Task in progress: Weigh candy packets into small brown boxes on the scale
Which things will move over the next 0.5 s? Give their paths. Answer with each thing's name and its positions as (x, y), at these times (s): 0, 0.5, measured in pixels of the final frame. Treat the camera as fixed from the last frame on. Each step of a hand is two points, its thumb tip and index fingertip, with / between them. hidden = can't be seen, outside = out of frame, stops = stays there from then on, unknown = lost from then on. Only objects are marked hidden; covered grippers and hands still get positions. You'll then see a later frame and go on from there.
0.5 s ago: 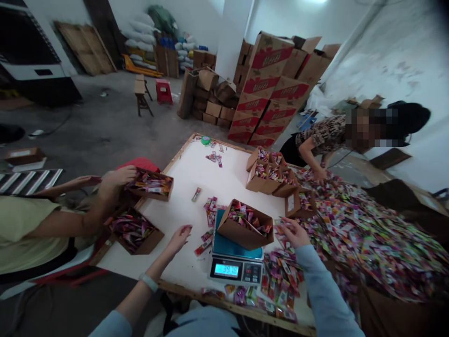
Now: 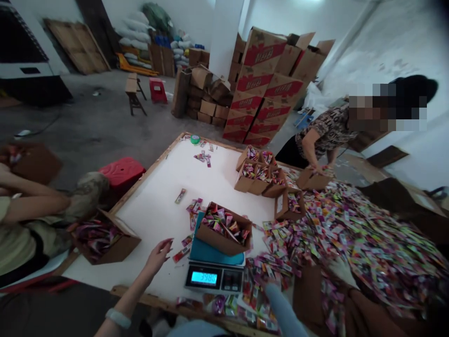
left hand: (171, 241)/(173, 240) (187, 236)/(186, 235)

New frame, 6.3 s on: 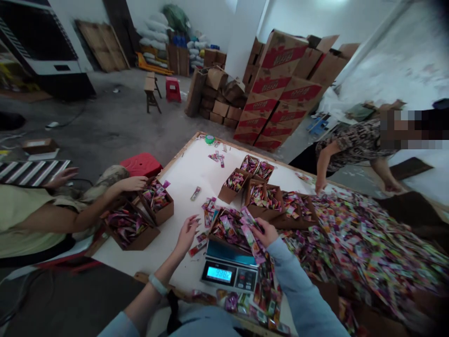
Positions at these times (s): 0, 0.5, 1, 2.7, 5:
bunch of candy packets: (251, 231) (308, 239) hidden hidden hidden
left hand: (198, 220)/(197, 216) (190, 222)/(190, 220) (194, 224)/(193, 222) (189, 230)/(188, 227) (247, 220)/(244, 218)
right hand: (251, 227)/(251, 225) (306, 245)/(308, 243) (284, 233)/(285, 228) (319, 241)/(320, 247) unknown

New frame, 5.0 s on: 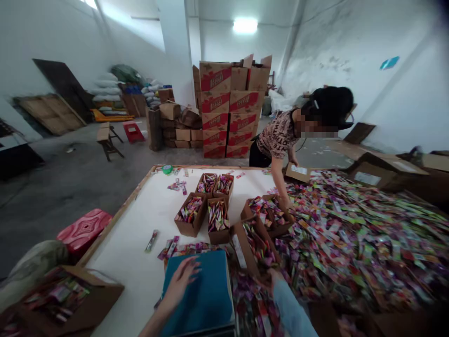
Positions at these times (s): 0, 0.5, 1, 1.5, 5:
small brown candy box: hidden (278, 291) (171, 302) (122, 329) (122, 329)
left hand: (193, 262)/(196, 258) (251, 251)/(248, 253) (157, 285)/(160, 296) outside/(102, 336) unknown

